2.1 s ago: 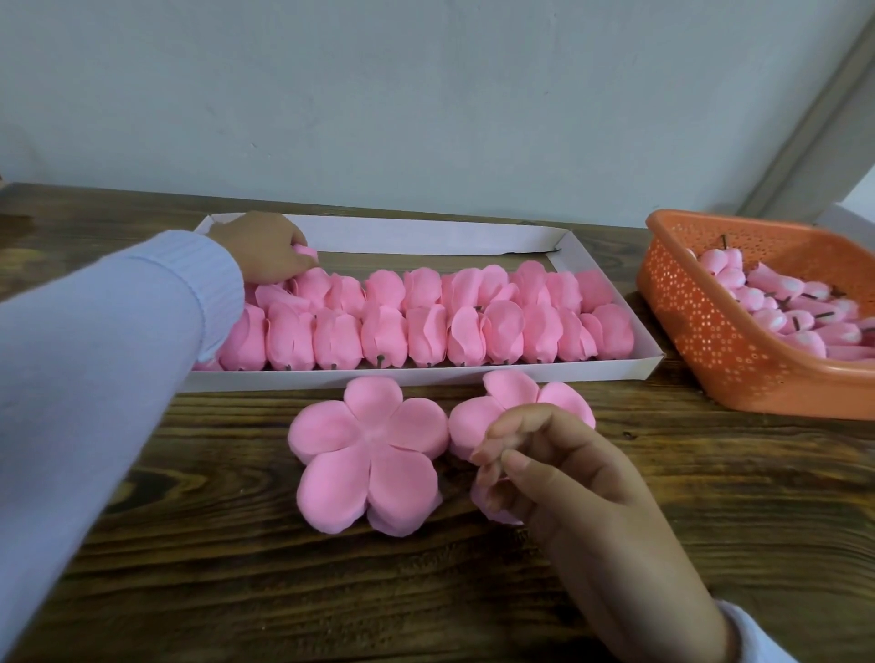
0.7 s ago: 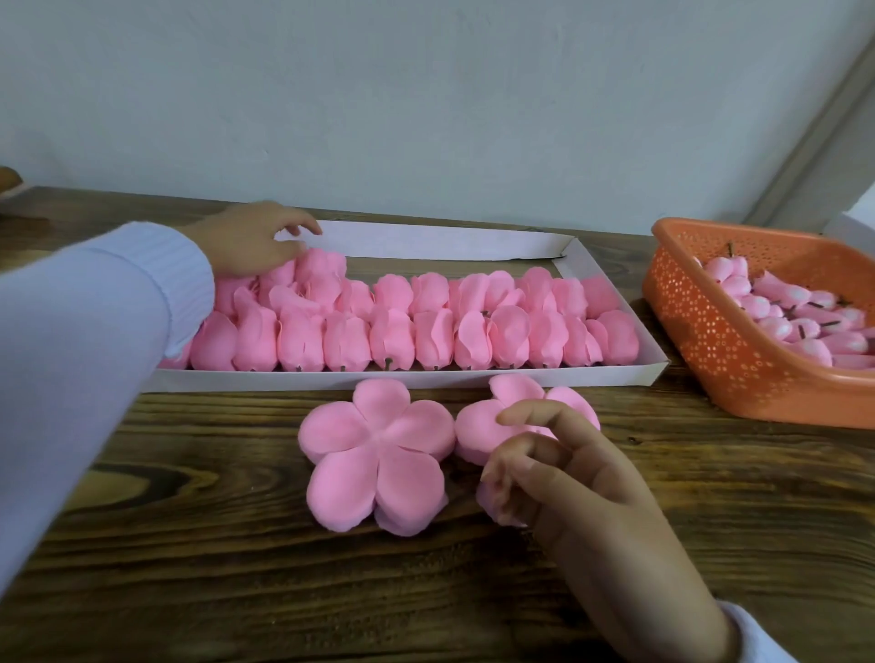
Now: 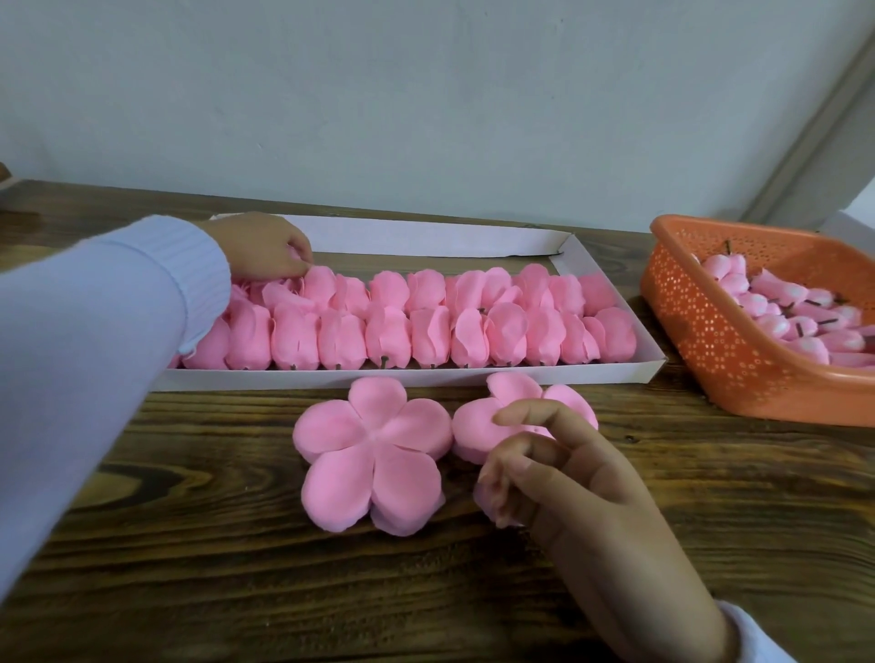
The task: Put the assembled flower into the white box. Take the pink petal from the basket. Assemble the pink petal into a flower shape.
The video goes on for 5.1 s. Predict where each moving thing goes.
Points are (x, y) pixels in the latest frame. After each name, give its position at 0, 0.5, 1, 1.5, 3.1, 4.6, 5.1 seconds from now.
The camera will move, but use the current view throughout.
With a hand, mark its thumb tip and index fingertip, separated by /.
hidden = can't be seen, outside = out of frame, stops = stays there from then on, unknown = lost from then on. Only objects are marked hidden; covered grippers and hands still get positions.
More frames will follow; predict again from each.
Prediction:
pink five-lobed petal sheet: (515, 421) (515, 421) (515, 421) (515, 421) (515, 421) hidden (449, 380)
left hand: (308, 263)/(309, 269) (231, 224)/(257, 226) (216, 160)/(220, 158) (425, 293)/(429, 263) unknown
right hand: (501, 471)/(487, 435) (503, 471)/(492, 437) (505, 476)/(493, 435) (573, 421)/(591, 403) unknown

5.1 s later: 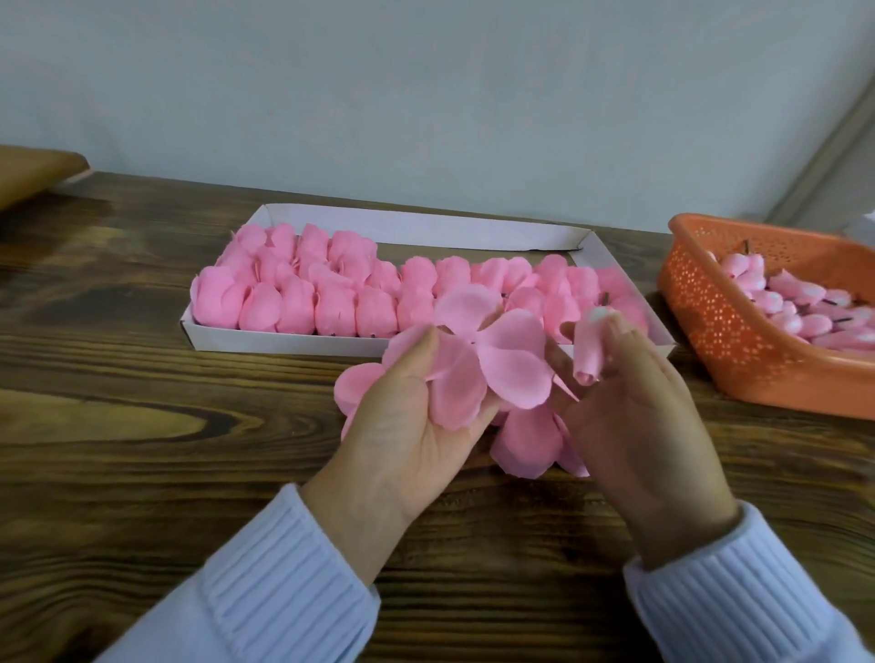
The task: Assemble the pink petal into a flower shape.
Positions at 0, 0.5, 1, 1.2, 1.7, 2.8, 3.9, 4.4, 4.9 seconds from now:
pink five-lobed petal sheet: (472, 344) (514, 387) (500, 366) (487, 364) (481, 358) (552, 355) (487, 396) (491, 400) (519, 422)
pink flower bud with stem: (591, 344) (585, 351) (662, 332) (599, 359) (546, 374) (557, 361) (485, 393) (490, 398) (519, 422)
left hand: (443, 322)/(485, 314) (517, 369)/(533, 365) (532, 356)/(550, 348) (488, 371)/(493, 371) (486, 371)/(504, 347) (557, 418)/(530, 300) (533, 388)/(516, 289) (539, 407)/(515, 308) (559, 433)/(540, 284)
right hand: (598, 321)/(583, 355) (579, 331)/(571, 327) (643, 320)/(681, 312) (578, 347)/(593, 312) (511, 377)/(530, 353) (535, 379)/(549, 360) (483, 424)/(458, 366) (526, 383)/(514, 371) (512, 387)/(517, 379)

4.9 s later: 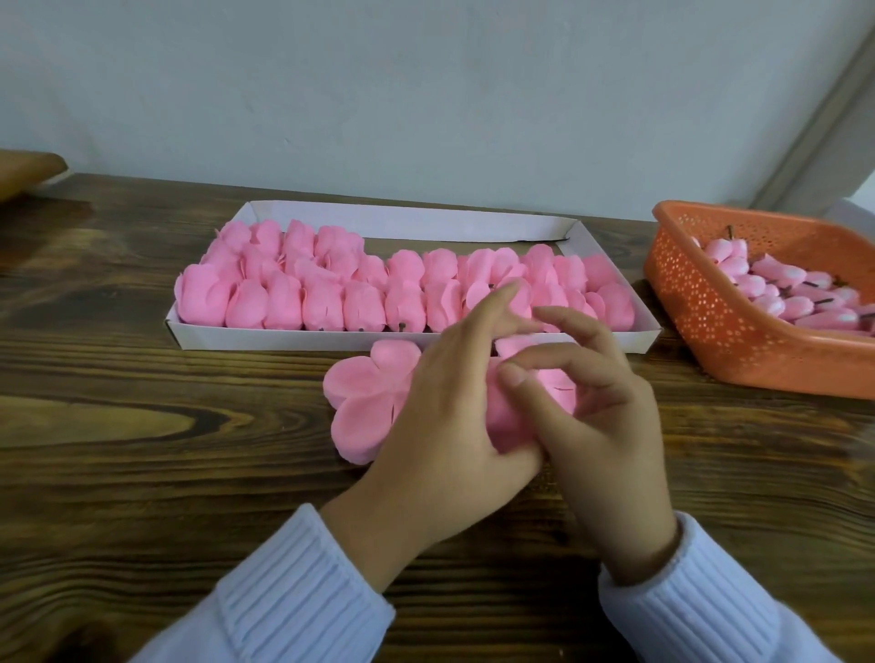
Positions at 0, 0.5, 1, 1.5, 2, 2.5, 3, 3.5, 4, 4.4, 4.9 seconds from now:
pink five-lobed petal sheet: (506, 407) (514, 401) (523, 401) (537, 402) (509, 413) (536, 409) (496, 419) (522, 420) (527, 414) (527, 400) (520, 393)
pink flower bud with stem: (506, 407) (514, 401) (523, 401) (540, 399) (509, 413) (536, 409) (496, 419) (522, 420) (527, 414) (528, 397) (523, 389)
left hand: (546, 418)/(523, 270) (561, 423)/(533, 306) (557, 434)/(544, 324) (581, 446)/(538, 293) (544, 428)/(551, 314) (580, 431)/(577, 348) (540, 444)/(550, 306) (570, 460)/(564, 333) (573, 446)/(572, 352) (577, 436)/(567, 344) (540, 357)/(490, 267)
right hand: (498, 373)/(503, 365) (521, 355)/(535, 363) (538, 339)/(526, 364) (565, 335)/(551, 344) (505, 384)/(498, 396) (539, 350)/(528, 378) (501, 398)/(488, 406) (534, 377)/(518, 395) (529, 369)/(519, 386) (557, 334)/(520, 334) (459, 414)/(451, 364)

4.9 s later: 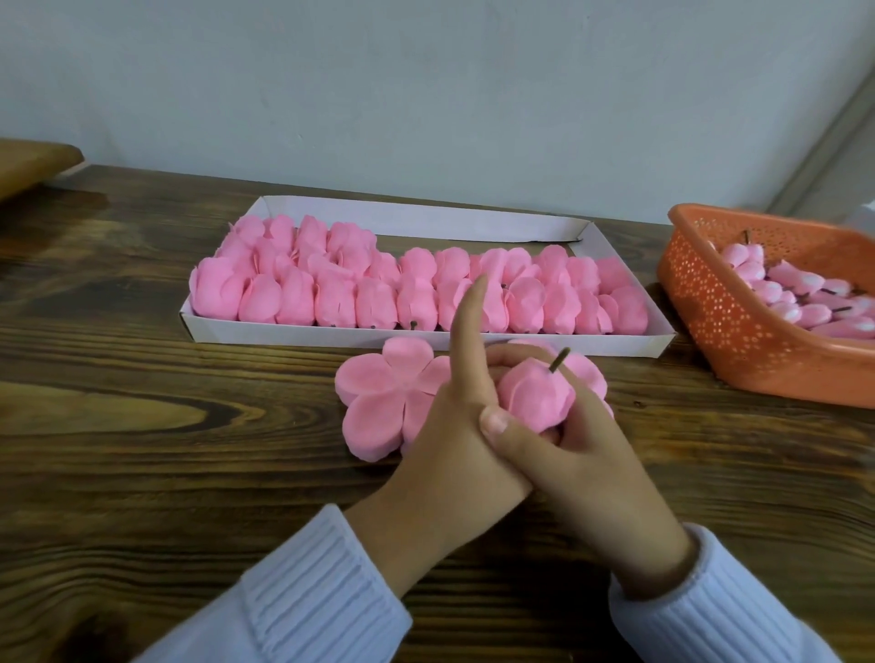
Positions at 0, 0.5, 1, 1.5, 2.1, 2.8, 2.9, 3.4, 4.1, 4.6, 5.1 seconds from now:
pink five-lobed petal sheet: (536, 395) (569, 392) (550, 405) (547, 424) (554, 408) (561, 389) (561, 388) (560, 389) (559, 390) (552, 397) (510, 422)
pink flower bud with stem: (539, 391) (569, 389) (550, 405) (547, 424) (554, 408) (561, 386) (561, 386) (560, 386) (559, 387) (552, 394) (509, 418)
pink five-lobed petal sheet: (405, 388) (405, 388) (405, 388) (405, 388) (405, 388) (405, 388) (405, 388) (405, 388) (409, 387) (443, 361) (518, 363)
left hand: (558, 359)/(507, 267) (542, 346)/(551, 320) (547, 358)/(543, 367) (568, 377)/(563, 387) (546, 348)/(539, 364) (369, 353)/(374, 352) (374, 356)/(373, 349) (369, 356)/(364, 352) (389, 349)/(386, 341) (415, 303)/(422, 315) (492, 314)/(519, 324)
right hand: (474, 414)/(465, 364) (502, 390)/(513, 376) (479, 412)/(486, 377) (465, 425)/(518, 299) (483, 406)/(489, 374) (503, 386)/(524, 408) (504, 386)/(526, 411) (506, 384)/(522, 408) (503, 386)/(515, 397) (494, 395)/(507, 410) (468, 440)/(505, 482)

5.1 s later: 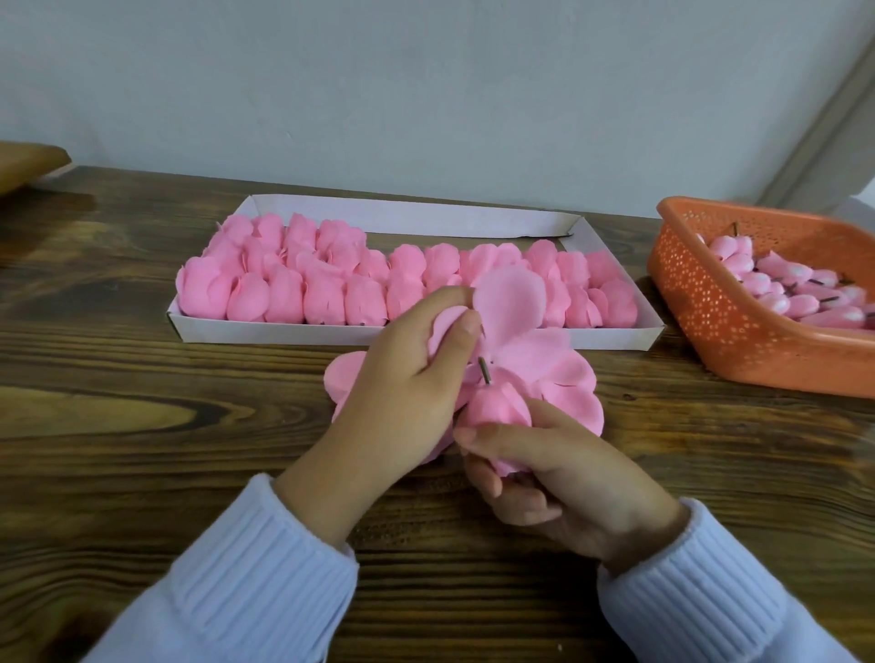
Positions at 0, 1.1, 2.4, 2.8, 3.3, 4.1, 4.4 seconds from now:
pink flower bud with stem: (495, 411) (521, 382) (487, 379) (491, 389) (509, 431) (513, 402) (519, 394)
pink five-lobed petal sheet: (496, 355) (533, 402) (487, 382) (491, 392) (509, 434) (512, 403) (519, 396)
left hand: (478, 308)/(503, 318) (553, 372)/(564, 338) (544, 389)/(516, 287) (532, 393)/(521, 294) (547, 425)/(551, 276) (549, 413)/(566, 335) (549, 414)/(550, 329)
right hand: (454, 435)/(492, 475) (476, 481)/(491, 439) (545, 327)/(440, 329) (520, 358)/(499, 335) (492, 387)/(486, 376) (535, 361)/(530, 361) (540, 351)/(538, 355)

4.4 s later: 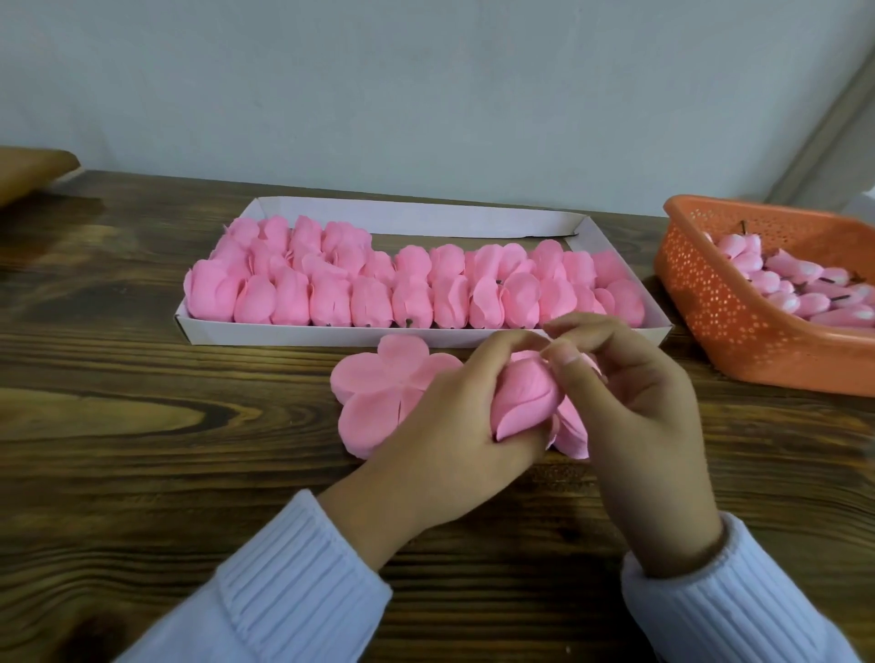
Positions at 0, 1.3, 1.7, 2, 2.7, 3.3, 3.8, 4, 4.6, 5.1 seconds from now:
pink flower bud with stem: (525, 395) (477, 357) (495, 361) (508, 360) (482, 348) (500, 363) (475, 344) (486, 355) (480, 352) (497, 363)
pink five-lobed petal sheet: (525, 396) (490, 363) (499, 364) (507, 364) (487, 355) (508, 369) (482, 352) (490, 361) (487, 354) (500, 369)
left hand: (556, 415)/(556, 330) (562, 390)/(569, 345) (568, 410)/(545, 324) (569, 420)/(551, 336) (557, 378)/(523, 329) (573, 421)/(562, 357) (552, 368)/(529, 340) (558, 391)/(531, 342) (557, 401)/(522, 340) (546, 420)/(544, 386)
right hand: (547, 351)/(544, 355) (514, 369)/(461, 350) (516, 360)/(487, 362) (506, 356)/(472, 366) (520, 360)/(452, 342) (514, 365)/(447, 356) (528, 359)/(448, 351) (536, 351)/(456, 346) (537, 360)/(526, 349) (527, 387)/(532, 374)

